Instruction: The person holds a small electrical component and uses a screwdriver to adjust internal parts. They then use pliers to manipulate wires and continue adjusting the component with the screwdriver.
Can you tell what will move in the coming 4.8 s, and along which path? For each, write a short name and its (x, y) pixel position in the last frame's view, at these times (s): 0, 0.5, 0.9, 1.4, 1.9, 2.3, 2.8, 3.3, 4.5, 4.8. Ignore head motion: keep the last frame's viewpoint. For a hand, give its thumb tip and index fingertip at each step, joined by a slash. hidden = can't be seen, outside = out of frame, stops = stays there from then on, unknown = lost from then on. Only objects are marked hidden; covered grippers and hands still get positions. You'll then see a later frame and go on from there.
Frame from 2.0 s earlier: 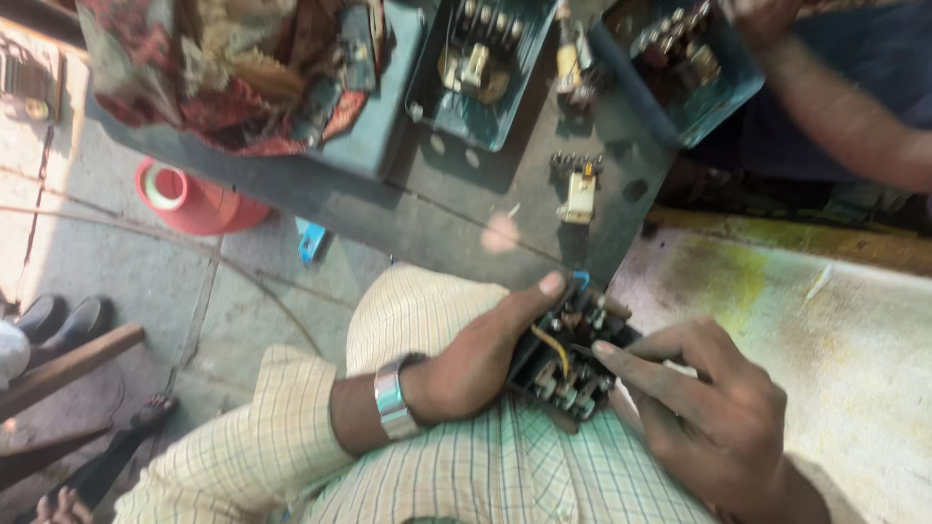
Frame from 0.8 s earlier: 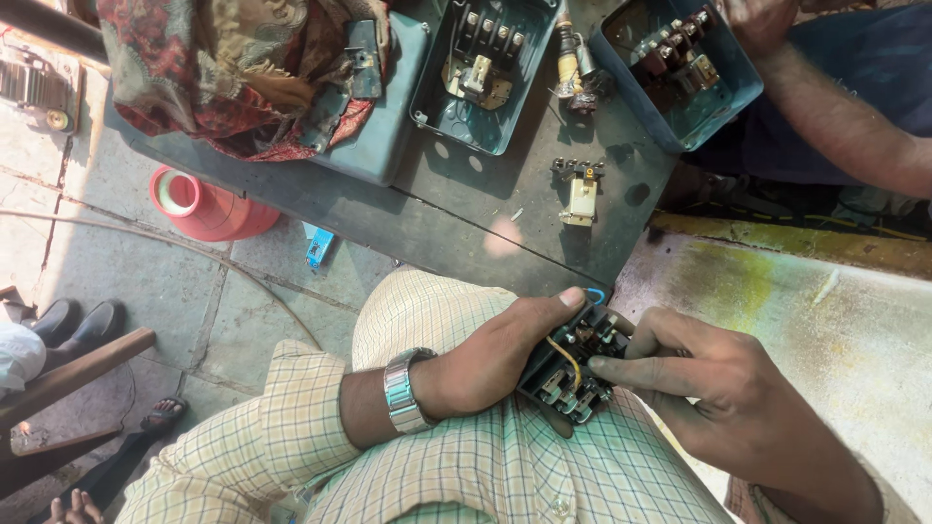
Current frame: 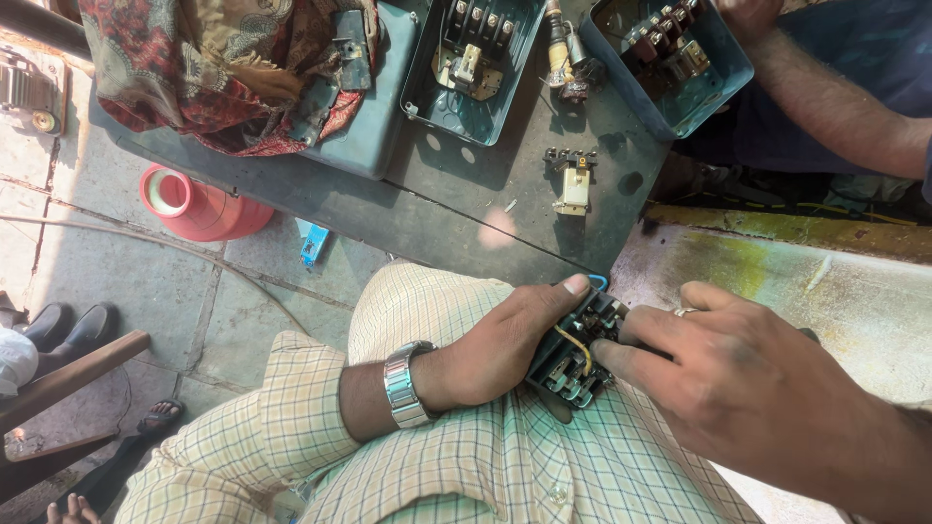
dark flat-bladed screwdriver tool: (655, 351) (629, 353) (628, 346) (633, 345) (638, 344) (647, 362) (623, 355) (671, 356) (639, 349) (627, 354)
left hand: (576, 277)/(604, 346) (570, 276)/(612, 342) (569, 269)/(615, 326) (568, 270)/(614, 326) (566, 269)/(618, 321) (570, 269)/(616, 326) (576, 283)/(605, 348) stops
right hand: (658, 384)/(613, 349) (645, 377)/(624, 341) (638, 382)/(611, 347) (639, 380)/(619, 344) (626, 382)/(622, 345) (636, 383)/(614, 347) (619, 379)/(605, 352) (627, 381)/(616, 343) (650, 371)/(616, 347) (626, 381)/(612, 357)

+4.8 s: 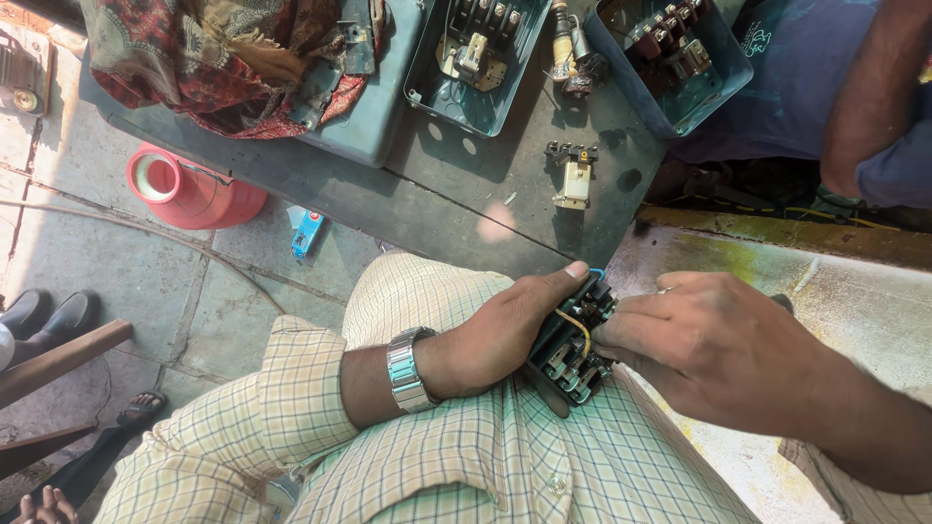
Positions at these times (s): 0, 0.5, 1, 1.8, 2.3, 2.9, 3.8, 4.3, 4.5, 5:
black electrical contactor block with wires: (572, 344) (571, 344) (575, 300) (581, 333) (574, 344) (563, 349) (566, 359) (557, 360) (560, 360) (543, 365)
dark flat-bladed screwdriver tool: (626, 341) (650, 332) (635, 350) (676, 379) (662, 388) (658, 382) (632, 387) (633, 384) (613, 391) (632, 407)
left hand: (574, 266)/(606, 328) (570, 271)/(597, 342) (539, 224)/(621, 253) (561, 295)/(620, 308) (551, 302)/(615, 315) (559, 293)/(613, 319) (563, 309)/(613, 326) (548, 281)/(607, 324) (535, 288)/(602, 315) (495, 289)/(589, 339)
right hand: (625, 367)/(611, 343) (616, 362)/(604, 350) (637, 363)/(638, 336) (634, 420)/(627, 378) (631, 430)/(615, 382) (621, 419)/(595, 377) (641, 432)/(591, 387) (599, 411)/(582, 369) (605, 425)/(594, 377) (644, 433)/(645, 386)

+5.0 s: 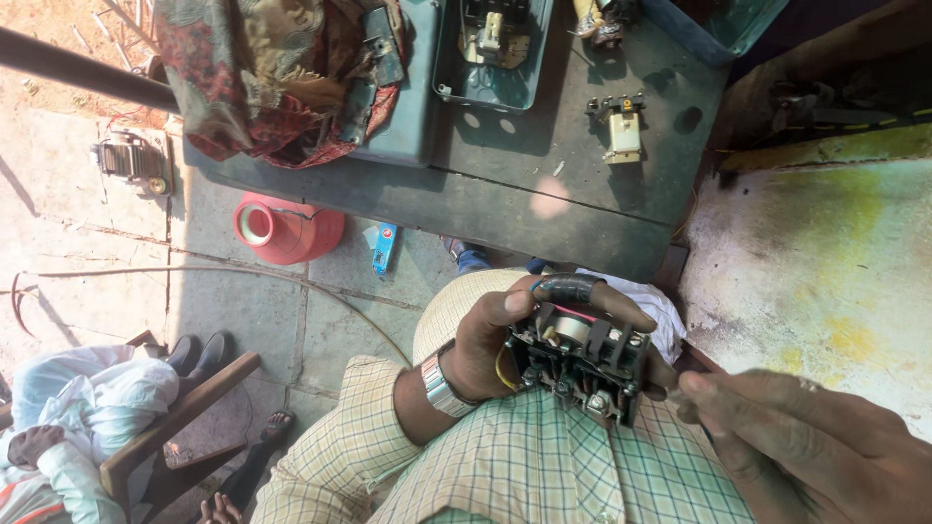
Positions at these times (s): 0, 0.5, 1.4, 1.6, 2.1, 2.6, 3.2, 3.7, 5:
black electrical contactor block with wires: (580, 358) (585, 349) (591, 332) (583, 336) (558, 326) (520, 247) (571, 262) (566, 261) (562, 276)
dark flat-bladed screwdriver tool: (690, 393) (710, 402) (648, 356) (687, 363) (652, 282) (613, 192) hidden hidden (617, 299)
left hand: (516, 289)/(630, 325) (542, 310)/(638, 309) (560, 300)/(634, 289) (537, 283)/(638, 282) (491, 290)/(604, 258) (533, 318)/(503, 163) (533, 197)/(597, 224) (544, 211)/(601, 217) (549, 224)/(596, 220)
right hand: (709, 419)/(701, 369) (706, 443)/(659, 402) (704, 403)/(672, 358) (731, 416)/(714, 397) (781, 372)/(812, 354) (554, 345)/(599, 172) (617, 282)/(554, 254) (678, 320)/(662, 280) (621, 340)/(593, 295)

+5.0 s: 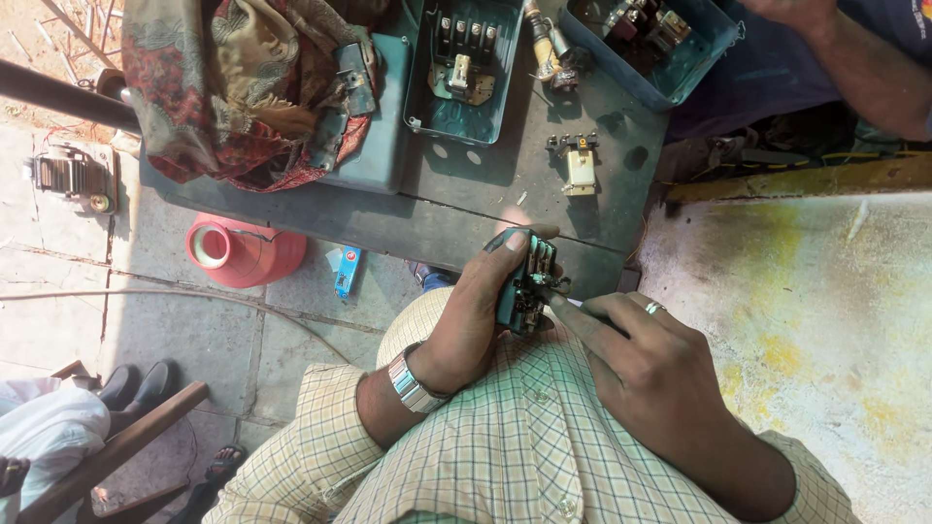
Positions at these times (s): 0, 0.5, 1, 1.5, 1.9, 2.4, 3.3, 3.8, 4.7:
black electrical contactor block with wires: (527, 282) (523, 280) (521, 285) (522, 283) (520, 281) (518, 273) (503, 277) (578, 346) (580, 258)
dark flat-bladed screwdriver tool: (580, 304) (575, 312) (564, 309) (563, 303) (563, 302) (553, 299) (686, 261) (610, 236) (551, 187)
left hand: (514, 233)/(559, 230) (520, 241)/(550, 240) (507, 244)/(542, 234) (505, 241)/(542, 240) (501, 236)/(543, 234) (479, 230)/(538, 227) (439, 225)/(521, 218) (631, 462)/(608, 260) (626, 327)/(568, 191)
right hand: (584, 343)/(557, 300) (572, 343)/(555, 300) (568, 352)/(545, 301) (574, 343)/(550, 295) (567, 347)/(548, 301) (557, 340)/(541, 293) (670, 257)/(666, 235) (595, 234)/(594, 208) (561, 220)/(555, 169)

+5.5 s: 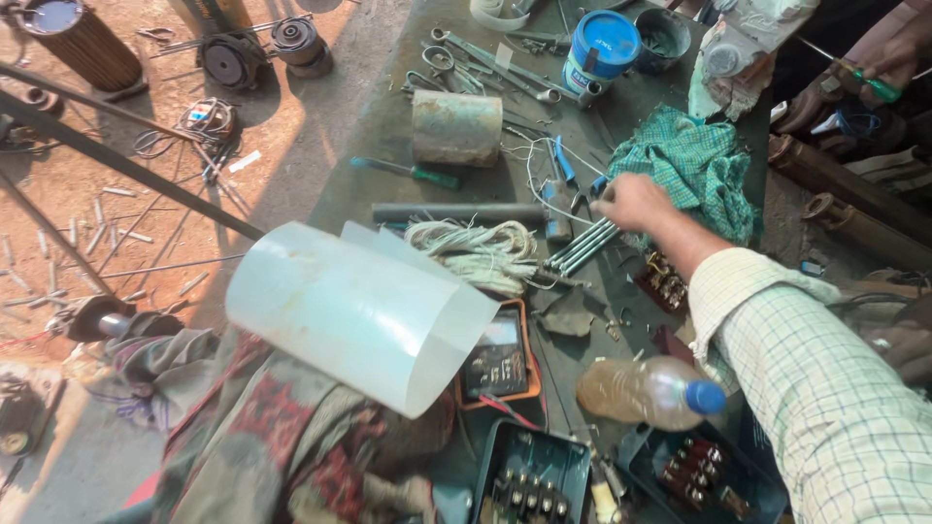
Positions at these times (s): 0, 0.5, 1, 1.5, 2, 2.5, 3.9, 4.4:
blue-handled pliers: (574, 180) (577, 143) outside outside outside outside hidden hidden
left hand: (422, 439)/(420, 434) (436, 442)/(432, 429) outside outside outside outside outside unknown
right hand: (593, 203)/(604, 199) (616, 126)/(625, 123) unknown

